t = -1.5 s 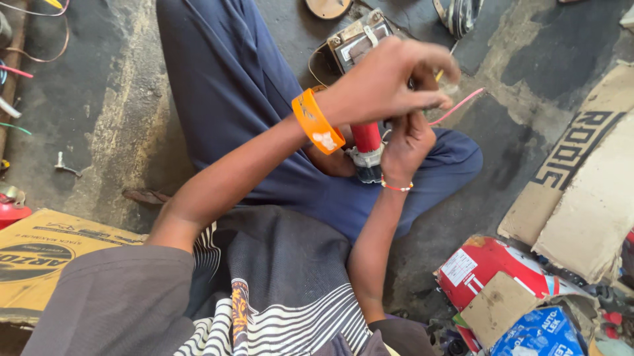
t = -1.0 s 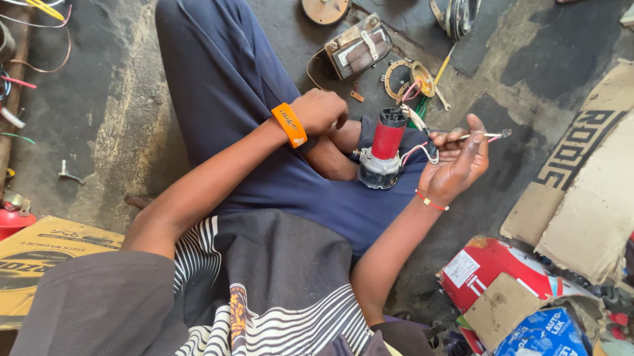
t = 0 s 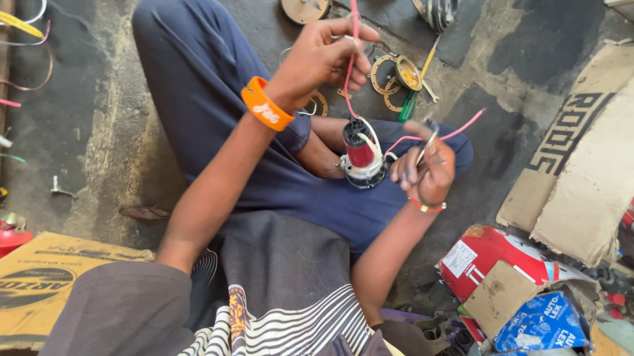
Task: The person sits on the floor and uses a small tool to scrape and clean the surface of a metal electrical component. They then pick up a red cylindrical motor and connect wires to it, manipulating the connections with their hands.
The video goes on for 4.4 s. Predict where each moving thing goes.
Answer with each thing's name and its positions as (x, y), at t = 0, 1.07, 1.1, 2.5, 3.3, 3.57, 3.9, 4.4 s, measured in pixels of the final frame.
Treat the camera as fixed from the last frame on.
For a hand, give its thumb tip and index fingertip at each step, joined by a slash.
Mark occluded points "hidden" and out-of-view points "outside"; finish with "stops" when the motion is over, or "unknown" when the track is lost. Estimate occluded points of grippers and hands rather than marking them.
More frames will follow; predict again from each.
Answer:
red cylindrical motor with wire leads: (363, 155) (349, 143) (349, 144) (348, 145) (347, 139) (344, 135) (342, 135) (339, 136)
left hand: (356, 40)/(370, 39) (303, 56)/(311, 49) (301, 54)/(309, 47) (302, 55)/(309, 35) (299, 62)/(295, 26) (299, 69)/(304, 34) (308, 67)/(313, 51) (306, 64)/(306, 49)
right hand: (432, 146)/(407, 129) (420, 76)/(407, 62) (420, 77)/(408, 63) (425, 75)/(401, 72) (392, 47)/(384, 59) (372, 29)/(371, 33) (368, 31)/(370, 26) (367, 26)/(365, 21)

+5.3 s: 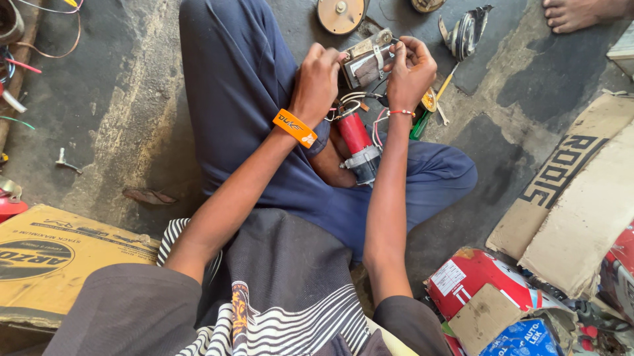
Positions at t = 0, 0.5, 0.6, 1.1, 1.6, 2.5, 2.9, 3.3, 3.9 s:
left hand: (337, 63)/(340, 58) (333, 58)/(334, 57) (331, 54)/(332, 53) (334, 57)/(336, 54) (333, 61)/(338, 59) (332, 59)/(336, 56) (331, 59)/(336, 55) (330, 59)/(336, 55) (330, 53)/(332, 47)

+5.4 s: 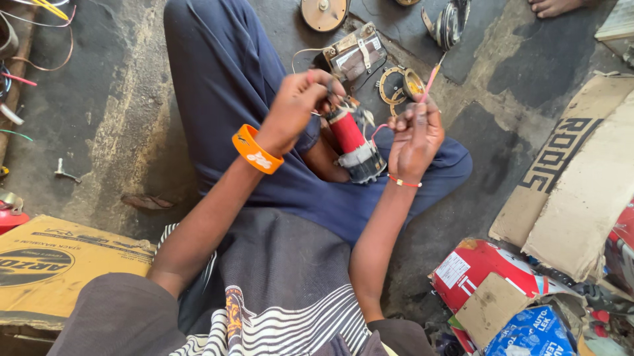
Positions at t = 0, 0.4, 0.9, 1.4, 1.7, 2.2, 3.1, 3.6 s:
red cylindrical motor with wire leads: (353, 143) (351, 138) (348, 138) (344, 137) (343, 137) (345, 133) stops
left hand: (326, 87)/(339, 94) (300, 80)/(308, 73) (324, 113)/(327, 91) (342, 92)/(350, 88) (329, 53)/(334, 52) (332, 58)/(333, 60) (327, 64)/(324, 56) (320, 63)/(319, 60)
right hand: (419, 107)/(416, 97) (432, 111)/(422, 102) (427, 105)/(417, 97) (382, 41)/(374, 42) (376, 39)/(369, 38) (382, 45)/(379, 44) (374, 25)/(374, 29) (371, 28)/(371, 31)

